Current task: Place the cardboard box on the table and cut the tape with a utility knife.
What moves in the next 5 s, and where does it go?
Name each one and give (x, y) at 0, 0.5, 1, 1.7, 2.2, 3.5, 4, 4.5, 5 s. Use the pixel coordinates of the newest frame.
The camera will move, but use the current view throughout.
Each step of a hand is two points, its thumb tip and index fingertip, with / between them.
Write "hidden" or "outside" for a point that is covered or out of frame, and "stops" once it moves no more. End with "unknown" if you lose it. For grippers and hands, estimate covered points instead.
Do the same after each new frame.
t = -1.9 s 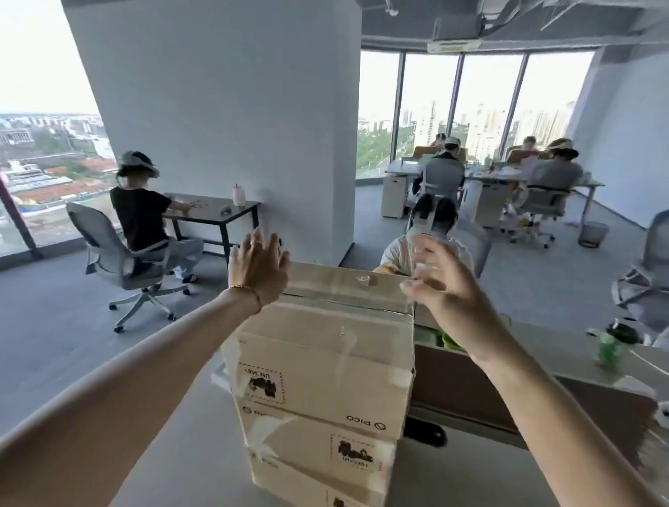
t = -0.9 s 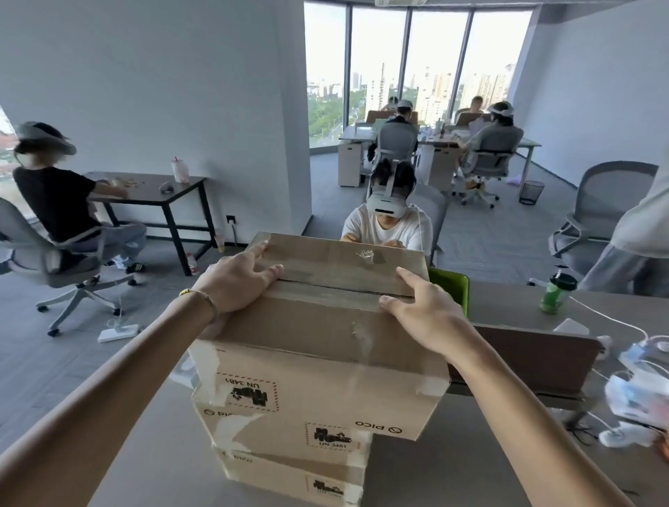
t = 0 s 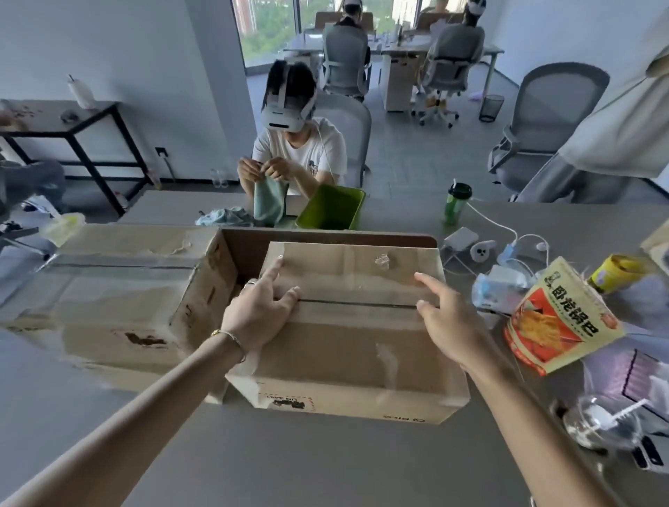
brown cardboard box: (350, 329) (340, 368) (343, 370) (339, 375) stops
slim metal utility knife: hidden (449, 358) (449, 358) (453, 377) (453, 387) (442, 376) (442, 380) (441, 377) (433, 371)
left hand: (295, 286)/(279, 253) (293, 344)/(283, 308) (301, 351)/(287, 319) (372, 329)/(378, 313) (397, 337)/(393, 317) (412, 343)/(394, 328) (411, 340)/(396, 324) (411, 343)/(397, 327) (409, 344)/(408, 329)
right hand: (422, 299)/(419, 269) (398, 360)/(405, 325) (398, 358)/(406, 332) (445, 388)/(446, 387) (455, 402)/(444, 385) (453, 385)/(439, 386) (458, 389)/(449, 401) (452, 382)/(454, 404) (447, 377)/(428, 368)

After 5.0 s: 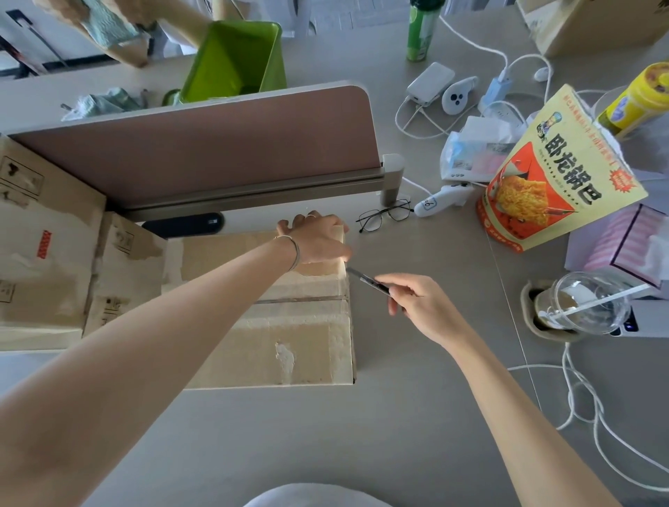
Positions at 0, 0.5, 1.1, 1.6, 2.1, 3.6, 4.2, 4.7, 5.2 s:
brown cardboard box: (261, 312) (261, 312) (261, 312) (261, 312) (261, 312) (261, 312) (261, 312) (252, 312) (246, 319)
slim metal utility knife: (376, 285) (379, 282) (384, 272) (386, 282) (385, 279) (386, 295) (388, 315) (376, 305) (321, 317)
left hand: (348, 253)/(348, 232) (348, 252)/(346, 234) (349, 253)/(342, 231) (346, 254)/(344, 231) (346, 254)/(346, 232) (338, 298)/(340, 293) (341, 296)/(344, 289) (294, 265)/(290, 233) (227, 259)/(195, 265)
right hand: (395, 288)/(372, 280) (393, 277)/(371, 285) (380, 275)/(368, 284) (383, 284)/(370, 292) (378, 284)/(369, 293) (384, 299)/(371, 307) (386, 318)/(374, 329) (377, 305)/(366, 306) (320, 328)/(313, 302)

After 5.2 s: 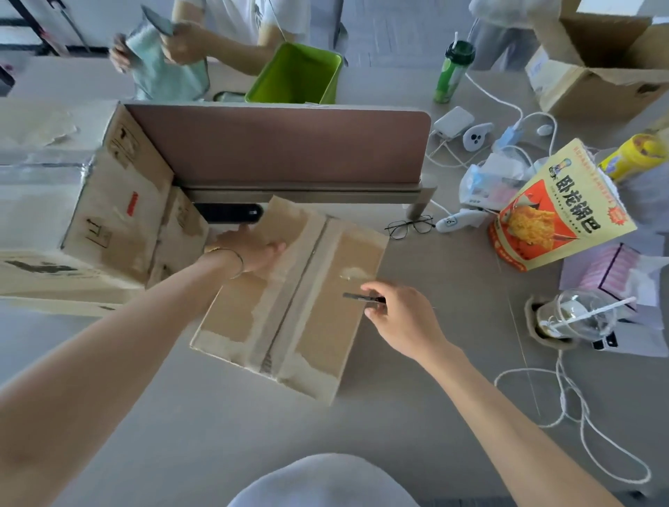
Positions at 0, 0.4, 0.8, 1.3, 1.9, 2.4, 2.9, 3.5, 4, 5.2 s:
slim metal utility knife: (370, 299) (366, 325) (395, 286) (368, 283) (428, 284) (412, 277) (412, 279) (412, 279) (413, 287) (413, 297)
left hand: (286, 241)/(249, 245) (302, 246)/(306, 207) (286, 257)/(267, 208) (261, 277)/(232, 235) (386, 251)/(380, 238) (389, 256)/(396, 238) (394, 255)/(397, 243) (389, 252)/(393, 240) stops
right hand: (369, 308)/(363, 286) (328, 342)/(354, 279) (361, 299)/(379, 264) (334, 315)/(346, 265) (422, 278)/(417, 281) (410, 280)/(400, 274) (408, 286)/(395, 283) (409, 285)/(395, 284) (405, 291)/(390, 292) (403, 302)/(394, 310)

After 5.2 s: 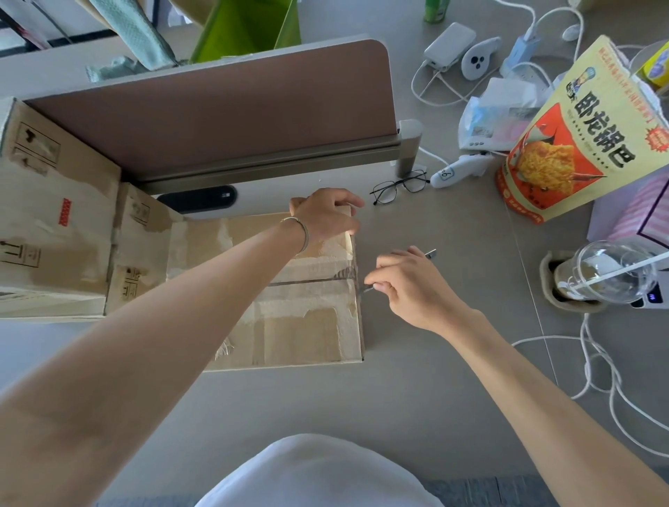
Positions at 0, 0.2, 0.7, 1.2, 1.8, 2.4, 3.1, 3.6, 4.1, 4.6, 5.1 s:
brown cardboard box: (267, 291) (267, 291) (265, 292) (267, 304) (288, 318) (279, 313) stops
slim metal utility knife: (393, 274) (392, 276) (353, 225) (319, 233) (348, 267) (263, 234) (261, 235) (254, 216) (258, 221) (267, 228) (271, 240)
left hand: (356, 229)/(367, 212) (355, 228)/(366, 211) (243, 265)/(244, 232) (215, 301)/(210, 269) (228, 233)/(243, 227) (240, 225)/(244, 230) stops
right hand: (382, 281)/(372, 291) (377, 283)/(365, 291) (324, 245)/(316, 217) (289, 246)/(309, 219) (338, 277)/(352, 283) (263, 239)/(253, 214) (262, 241)/(258, 229) (250, 217)/(249, 194) (255, 225)/(254, 215) (265, 225)/(266, 227) (269, 238)/(266, 241)

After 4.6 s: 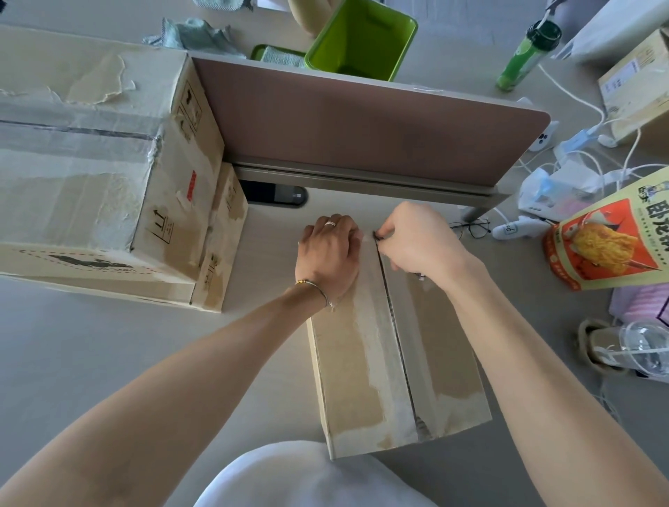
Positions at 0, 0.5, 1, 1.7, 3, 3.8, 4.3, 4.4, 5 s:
brown cardboard box: (393, 335) (393, 335) (393, 335) (393, 335) (391, 338) (374, 340) stops
slim metal utility knife: (393, 251) (396, 264) (404, 280) (406, 295) (409, 333) (412, 372) (426, 405) (438, 416) (460, 458)
left hand: (352, 235)/(349, 242) (351, 234)/(349, 241) (351, 233)/(349, 239) (350, 230)/(349, 239) (347, 228)/(345, 237) (311, 243)/(315, 248) stops
right hand: (397, 248)/(387, 248) (399, 263)/(385, 262) (407, 274)/(393, 271) (413, 286)/(402, 285) (405, 323)/(406, 319) (412, 356)/(405, 353) (423, 388)/(408, 379) (436, 398)/(424, 392) (463, 446)/(435, 417)

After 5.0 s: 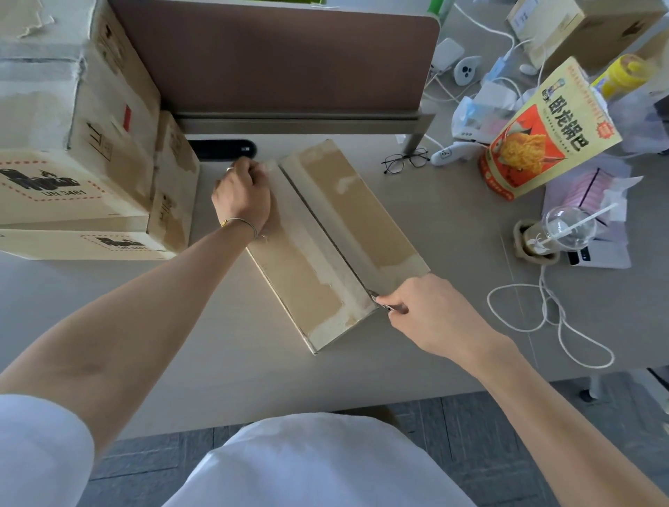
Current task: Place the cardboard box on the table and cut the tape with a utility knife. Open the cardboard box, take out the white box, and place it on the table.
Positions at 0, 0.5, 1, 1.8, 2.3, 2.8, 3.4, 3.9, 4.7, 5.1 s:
brown cardboard box: (324, 243) (324, 243) (326, 245) (319, 258) (351, 250) (321, 257) (333, 278) (339, 266) (346, 265) (347, 267)
slim metal utility knife: (389, 304) (470, 274) stops
left hand: (253, 167)/(257, 174) (269, 186)/(267, 167) (311, 207)/(281, 179) (293, 217)/(293, 175) (311, 229)/(340, 207) (239, 261)/(248, 224) (302, 249)/(298, 210) (320, 244)/(309, 219) (251, 238)/(242, 215) (253, 237)/(272, 241)
right hand: (397, 304)/(375, 291) (457, 263)/(431, 258) (417, 239)/(400, 225) (327, 251)/(335, 197) (406, 244)/(411, 224) (396, 242)/(397, 214) (359, 195)/(340, 166) (359, 237)/(349, 208) (458, 226)/(458, 204) (438, 234)/(427, 246)

